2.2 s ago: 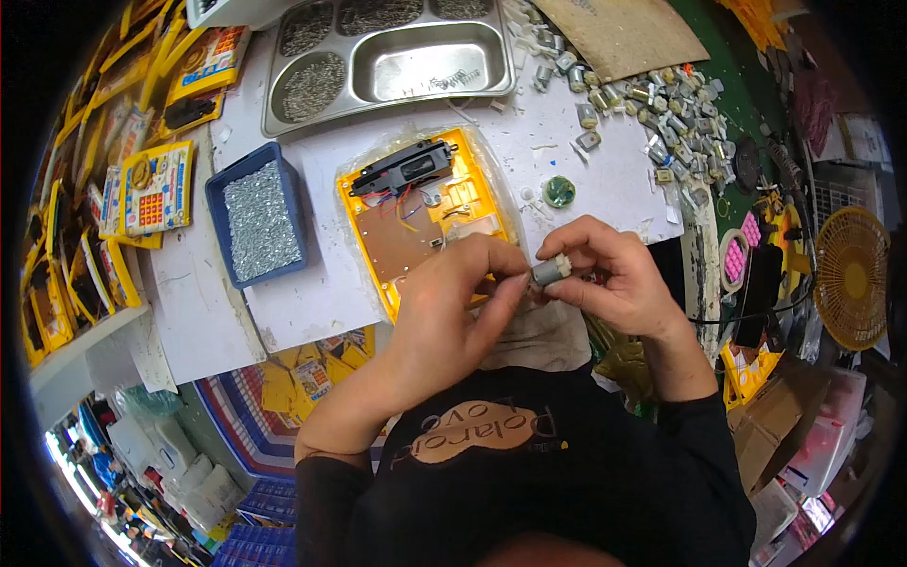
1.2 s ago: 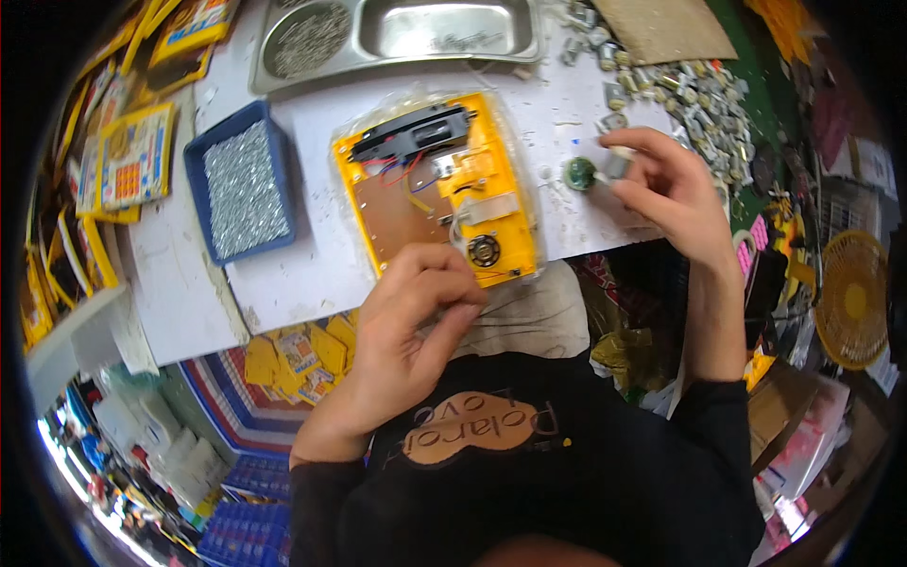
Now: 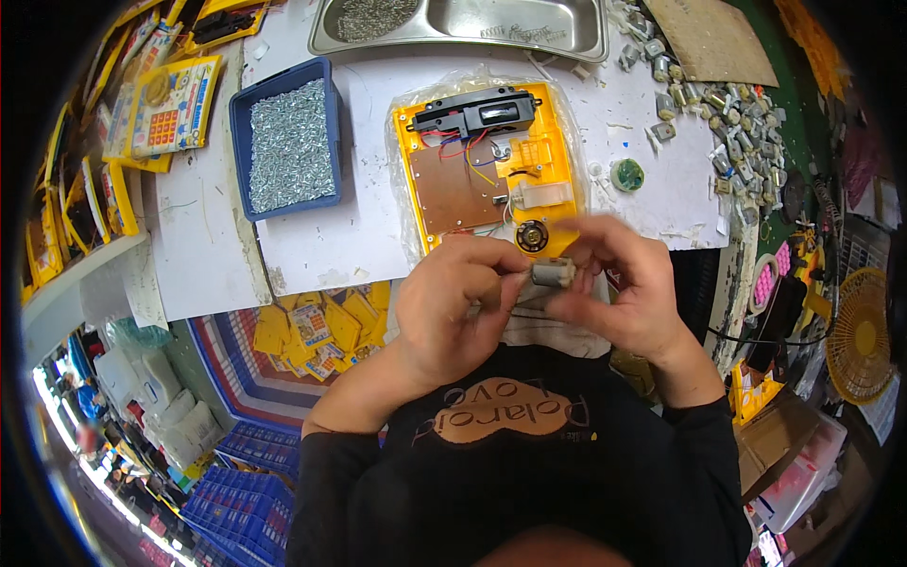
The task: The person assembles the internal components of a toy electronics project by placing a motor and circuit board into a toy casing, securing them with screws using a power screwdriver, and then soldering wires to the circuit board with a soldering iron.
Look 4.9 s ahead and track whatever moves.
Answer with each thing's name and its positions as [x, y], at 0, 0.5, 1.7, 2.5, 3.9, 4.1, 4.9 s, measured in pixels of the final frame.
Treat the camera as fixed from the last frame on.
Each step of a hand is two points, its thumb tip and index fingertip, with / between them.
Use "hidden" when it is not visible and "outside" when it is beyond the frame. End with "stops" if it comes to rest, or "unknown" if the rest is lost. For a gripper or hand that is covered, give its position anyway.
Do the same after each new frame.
small silver motor: [551, 274] [560, 279] [546, 154] stops
left hand: [519, 278]/[494, 274] [516, 282]/[503, 271] [475, 175]/[486, 154] [507, 159]/[508, 151] [516, 169]/[516, 157] stops
right hand: [549, 309]/[549, 240] [557, 291]/[559, 261] [559, 170]/[560, 141] [798, 258]/[794, 241] [627, 242]/[642, 214] [624, 239]/[644, 209] [641, 248]/[663, 218]

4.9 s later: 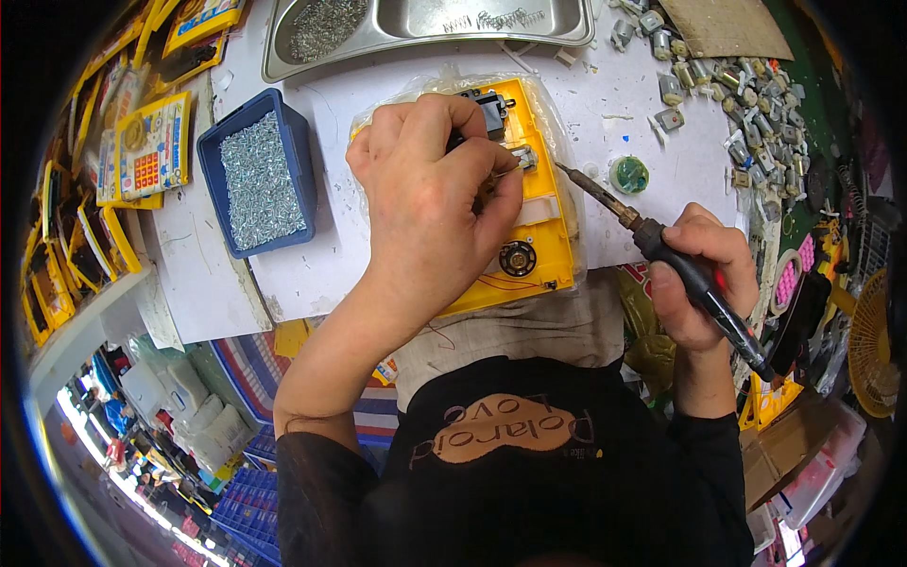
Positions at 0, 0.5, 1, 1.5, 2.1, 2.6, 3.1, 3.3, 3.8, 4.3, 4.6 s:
black soldering iron: [677, 264] [686, 269] [684, 267] [679, 250] [658, 246] [654, 241] [662, 244] [655, 245] [649, 247] [654, 250] [669, 251]
right hand: [643, 265]/[668, 231] [653, 267]/[682, 238] [649, 266]/[680, 240] [643, 249]/[673, 216] [623, 246]/[647, 212] [619, 244]/[641, 208] [629, 242]/[654, 208] [618, 246]/[641, 211] [615, 249]/[638, 216] [622, 250]/[648, 220] [634, 253]/[662, 219]

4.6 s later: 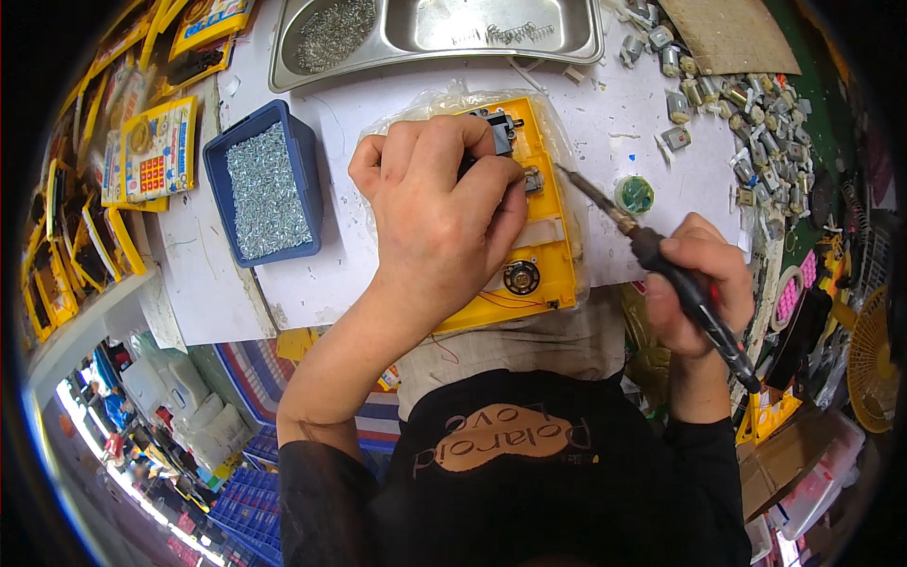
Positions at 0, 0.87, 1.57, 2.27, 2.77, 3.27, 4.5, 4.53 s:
black soldering iron: [672, 274] [702, 256] [757, 277] hidden hidden hidden hidden hidden
left hand: [504, 191]/[504, 181] [418, 225]/[400, 181] [538, 229]/[534, 185] [391, 258]/[384, 242] [445, 264]/[441, 255] [484, 245]/[483, 235] [508, 209]/[520, 190] [510, 208]/[520, 190]
right hand: [638, 274]/[667, 242] [681, 260]/[709, 230] [758, 291]/[758, 239] [863, 278]/[858, 256] [581, 192]/[582, 177] [536, 182]/[575, 172] [557, 171]/[578, 162] [555, 172]/[579, 163]

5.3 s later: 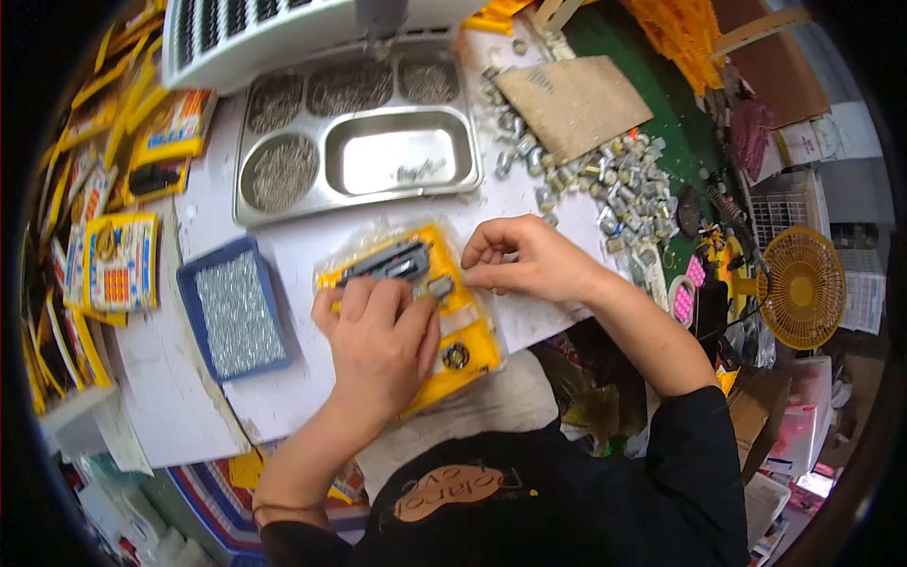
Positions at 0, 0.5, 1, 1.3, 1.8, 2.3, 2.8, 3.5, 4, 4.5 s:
yellow plastic back cover: hidden outside [644, 36] [452, 238] [244, 278] [257, 285] [253, 297] [452, 247] [534, 216] [544, 220]
left hand: [424, 320]/[426, 309] [412, 328]/[427, 305] [388, 301]/[402, 273] [359, 298]/[339, 231] [204, 348]/[199, 311] [223, 350]/[219, 319] [222, 364]/[216, 330] [368, 336]/[351, 303] [452, 347]/[451, 299] [426, 359]/[428, 321]
right hand: [470, 261]/[474, 258] outside [719, 63]/[714, 38] [548, 207]/[525, 148] [444, 277]/[448, 270] [449, 279]/[452, 273] [447, 268]/[453, 234] [557, 259]/[546, 207] [618, 247]/[601, 214] [623, 248]/[607, 218]

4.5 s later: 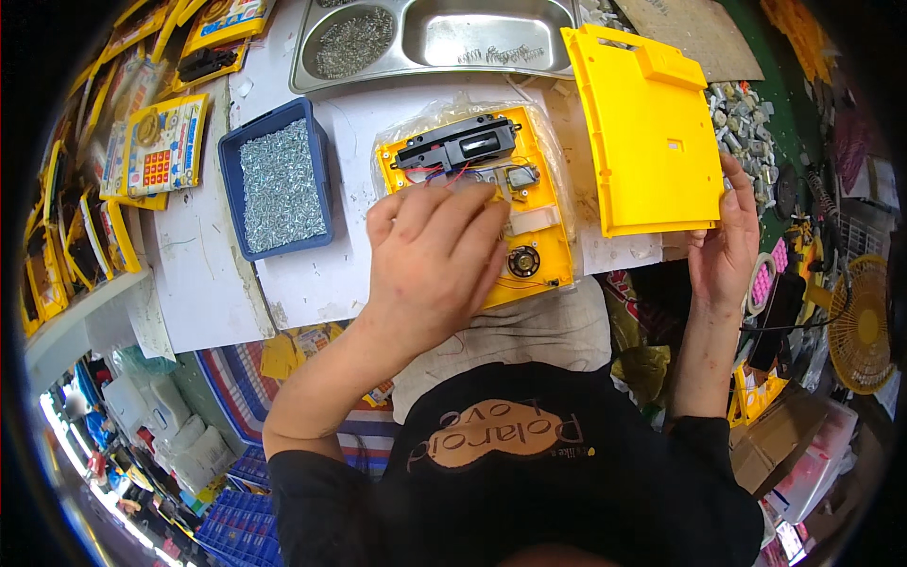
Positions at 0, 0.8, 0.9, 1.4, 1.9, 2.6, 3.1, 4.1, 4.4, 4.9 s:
yellow plastic back cover: [646, 135] [625, 148] [623, 150] [537, 184] [475, 208] [464, 212] [475, 210] stops
left hand: [491, 253]/[502, 207] [517, 243]/[530, 206] [516, 242]/[528, 206] [500, 262]/[435, 169] [446, 270]/[388, 199] [434, 298]/[385, 240] [431, 290]/[403, 227] [296, 199]/[287, 203] [283, 192]/[274, 206] [345, 220]/[340, 234]
right hand: [728, 189]/[713, 153] [711, 193]/[698, 161] [709, 195]/[695, 162] [636, 229]/[640, 175] [556, 240]/[544, 186] [540, 250]/[539, 167] [545, 255]/[551, 175] [301, 155]/[302, 136] [303, 127]/[317, 104] [355, 147]/[367, 146]

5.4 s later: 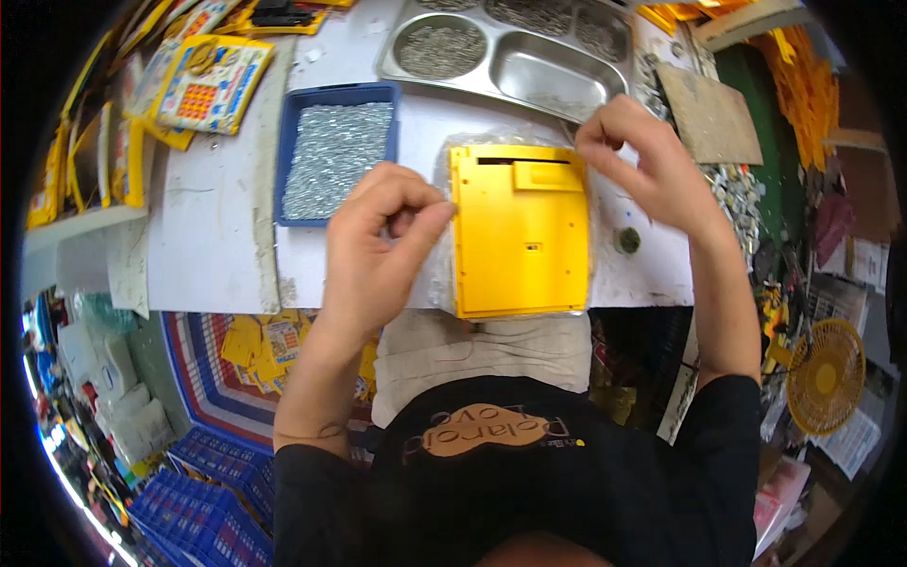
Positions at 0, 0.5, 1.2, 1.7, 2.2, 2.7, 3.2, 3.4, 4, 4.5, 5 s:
gray power screwdriver: hidden hidden hidden hidden hidden hidden [627, 20] [728, 146] [703, 271] [752, 286] [739, 359]
left hand: [448, 213]/[441, 215] [414, 220]/[404, 224] [461, 172]/[433, 175] [335, 171]/[325, 170] [538, 277]/[545, 268] [440, 229]/[438, 210] [370, 184]/[352, 175] [471, 256]/[461, 246] [504, 282]/[499, 248] [322, 144]/[314, 142] [326, 148]/[319, 147]
right hand: [580, 156]/[584, 148] [564, 147]/[577, 151] [588, 222]/[586, 208] [590, 231]/[589, 217] [621, 241]/[622, 221] [660, 185]/[661, 167] outside [767, 156]/[685, 75] [677, 328]/[641, 217] [734, 304]/[711, 239] [696, 384]/[699, 325]

